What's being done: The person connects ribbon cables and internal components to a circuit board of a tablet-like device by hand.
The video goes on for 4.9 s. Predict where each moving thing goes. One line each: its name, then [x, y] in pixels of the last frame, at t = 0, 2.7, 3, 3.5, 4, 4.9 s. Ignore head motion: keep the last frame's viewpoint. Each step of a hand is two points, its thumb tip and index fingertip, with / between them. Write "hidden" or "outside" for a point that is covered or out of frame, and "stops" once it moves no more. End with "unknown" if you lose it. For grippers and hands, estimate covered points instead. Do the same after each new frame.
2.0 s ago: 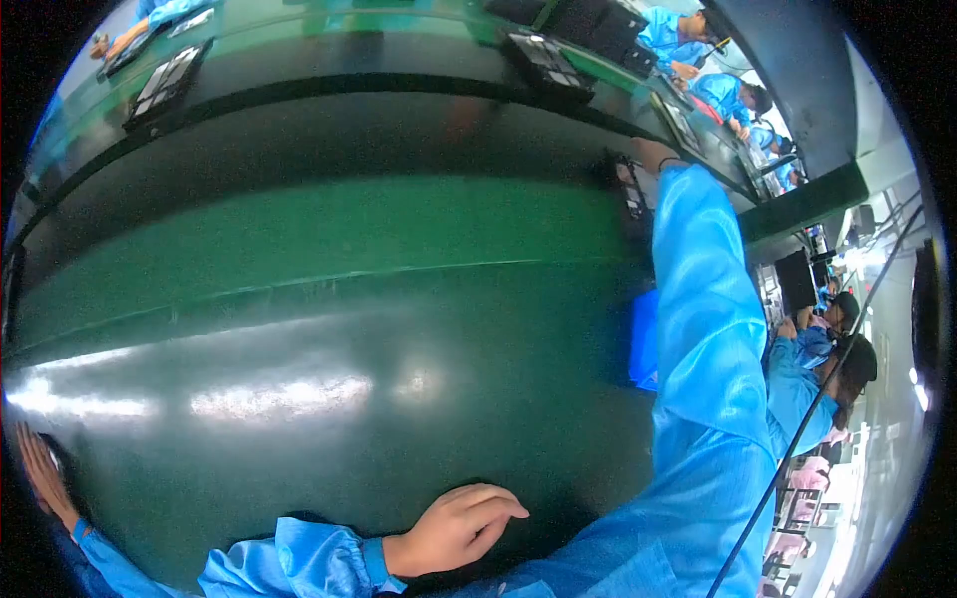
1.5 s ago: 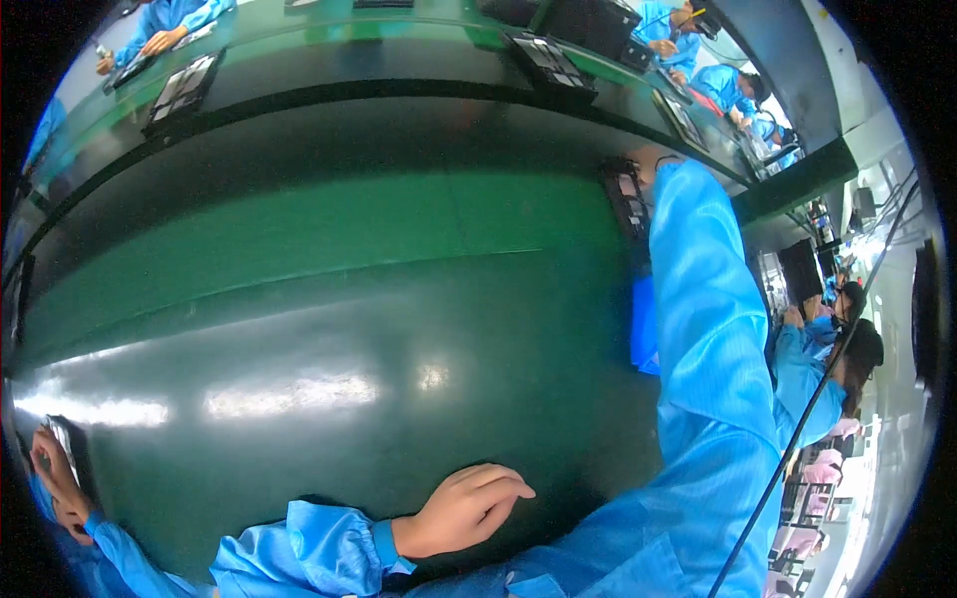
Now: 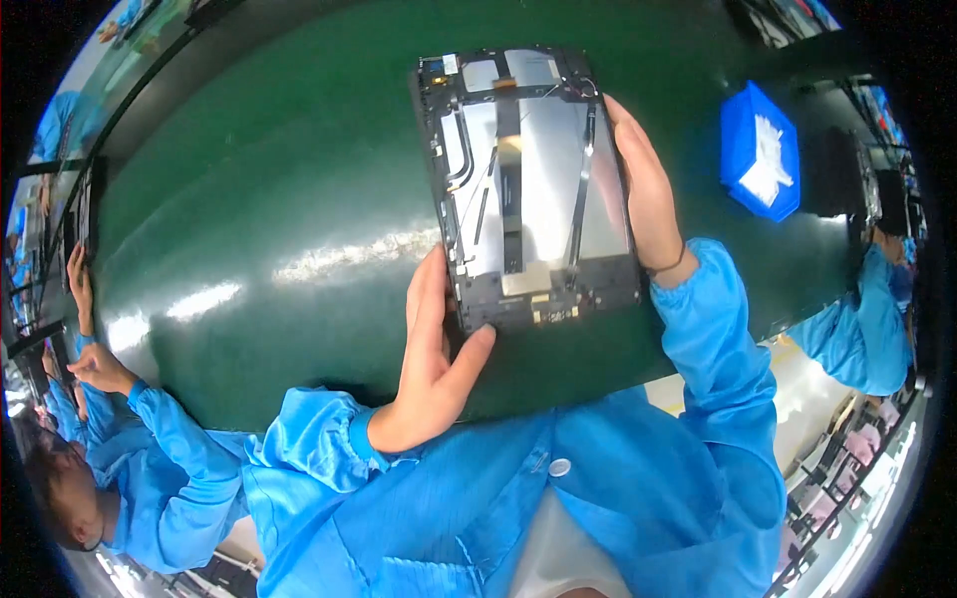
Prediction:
open black tablet assembly: [523, 187] [519, 223] stops
left hand: [484, 332]/[439, 248] [521, 218]/[511, 182] [513, 206]/[497, 153] [488, 243]/[492, 234] [543, 337]/[553, 337] [588, 438]/[584, 389]
right hand: [619, 121]/[592, 95] [570, 348]/[552, 308] [558, 289]/[545, 247] [558, 305]/[572, 289] [574, 316]/[564, 304] [625, 362]/[633, 324]

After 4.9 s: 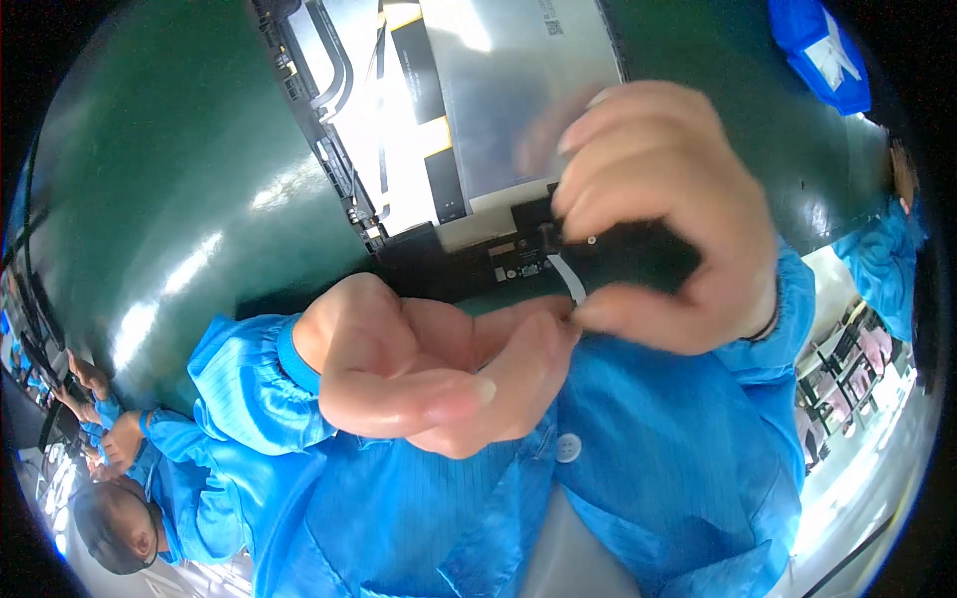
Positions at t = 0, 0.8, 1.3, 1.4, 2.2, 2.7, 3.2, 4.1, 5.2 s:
left hand: [549, 397]/[538, 325] [398, 193]/[396, 176] [412, 91]/[432, 84] [403, 103]/[421, 91] [468, 65]/[485, 49] [468, 73]/[462, 72] [452, 76]/[451, 76] [408, 90]/outside [325, 186]/[232, 142]

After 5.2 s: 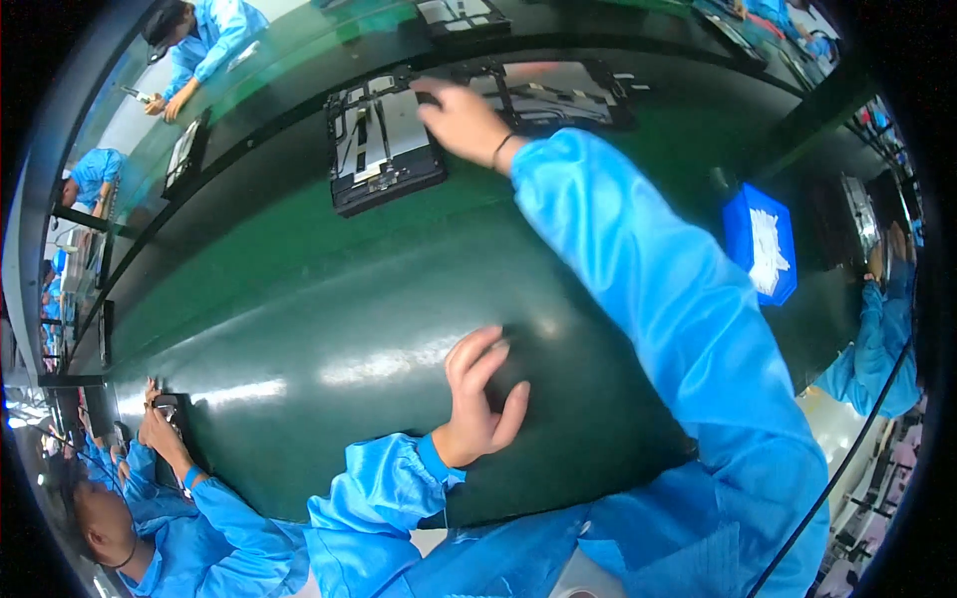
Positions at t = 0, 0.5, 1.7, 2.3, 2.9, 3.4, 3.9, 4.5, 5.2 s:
open black tablet assembly: [556, 96] [546, 135] [569, 335] [542, 367] stops
left hand: [525, 388]/[507, 350] [523, 346]/[515, 306] [577, 428]/[559, 361] [599, 439]/[614, 439] [573, 366]/[571, 356] [560, 355]/[556, 342] [562, 353]/[570, 336] [584, 443]/[592, 437] [586, 427]/[594, 419]
right hand: [418, 107]/[411, 88] [553, 102]/[567, 106] [671, 354]/[677, 302] [640, 417]/[633, 408] unknown

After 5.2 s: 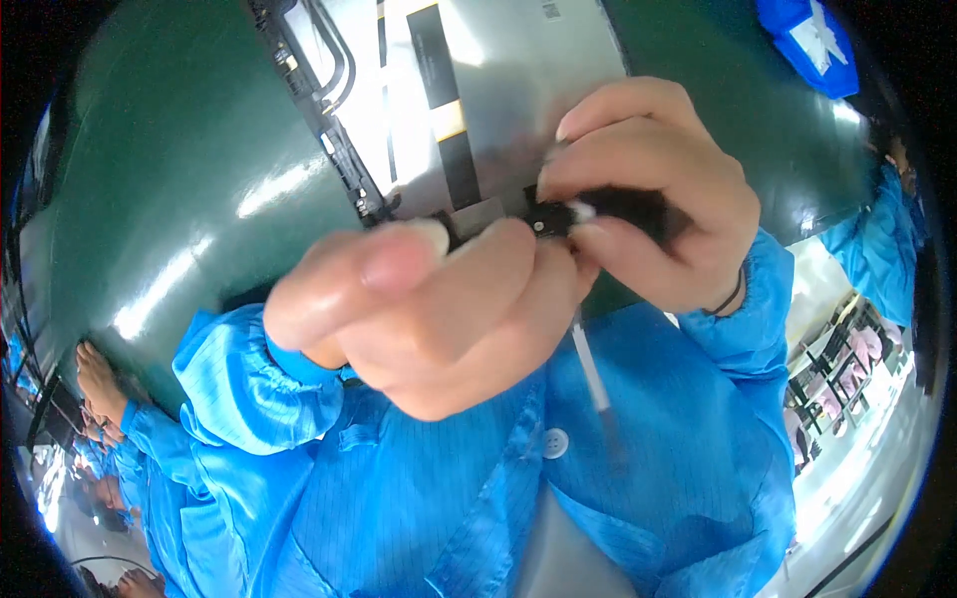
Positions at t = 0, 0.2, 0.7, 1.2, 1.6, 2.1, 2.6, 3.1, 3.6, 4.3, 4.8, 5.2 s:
open black tablet assembly: [456, 93] [456, 93] [456, 93] [456, 93] [456, 93] [456, 93] [456, 93] [456, 93] [456, 93] outside hidden hidden
left hand: [554, 279]/[575, 263] [549, 329]/[569, 310] [504, 84]/[487, 66] [457, 108]/[438, 103] [424, 149]/[396, 147] [507, 89]/[476, 79] [517, 77]/[492, 63] [508, 76]/[485, 59] [517, 87]/[500, 3] [421, 207]/[310, 86] [469, 122]/[386, 39] [554, 146]/outside
right hand: [591, 220]/[561, 185] [616, 170]/[604, 156] [786, 65]/[794, 30] [555, 239]/[533, 213] [520, 268]/[497, 252] [583, 224]/[568, 201] [585, 214]/[575, 189] [583, 212]/[569, 189] [572, 247]/[570, 205] [637, 109]/[649, 8] unknown

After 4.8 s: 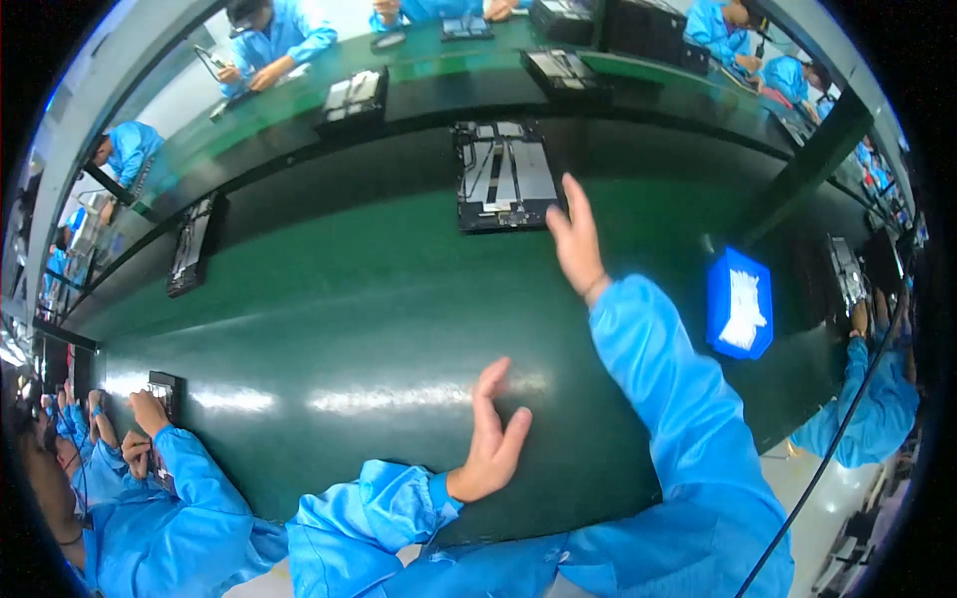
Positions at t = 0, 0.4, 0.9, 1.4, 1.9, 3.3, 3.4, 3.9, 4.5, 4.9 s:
left hand: [529, 411]/[503, 359] [564, 425]/[523, 349] [560, 440]/[571, 386] [554, 415]/[555, 362] [559, 420]/[560, 368] [585, 429]/[596, 382] [586, 427]/[597, 381] [594, 433]/[604, 397] stops
right hand: [559, 207]/[570, 177] [542, 466]/[502, 412] [529, 459]/[502, 419] [519, 438]/[493, 399] [523, 446]/[497, 410] [546, 459]/[520, 421] stops

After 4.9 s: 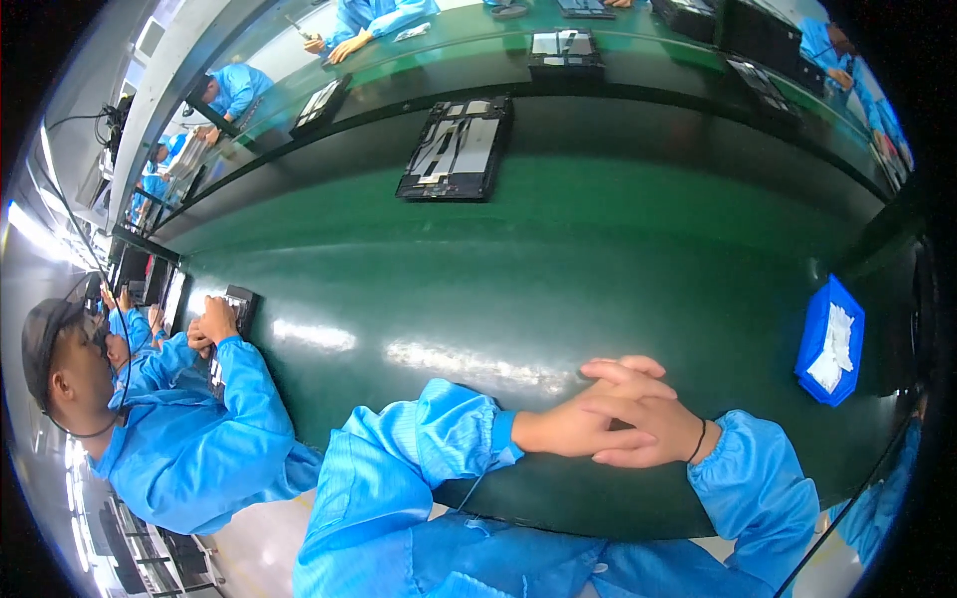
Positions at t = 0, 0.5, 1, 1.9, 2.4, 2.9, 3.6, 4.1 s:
left hand: [654, 446]/[676, 408] [643, 447]/[668, 398] [643, 439]/[666, 377] [632, 419]/[653, 378] [635, 417]/[658, 391] [642, 418]/[659, 395] [656, 430]/[668, 423] [644, 413]/[655, 422]
right hand: [595, 459]/[581, 408] [593, 461]/[576, 408] [598, 455]/[579, 402] outside/[583, 533] outside [717, 480]/[576, 481] [560, 453]/[570, 424] [570, 455]/[579, 427]

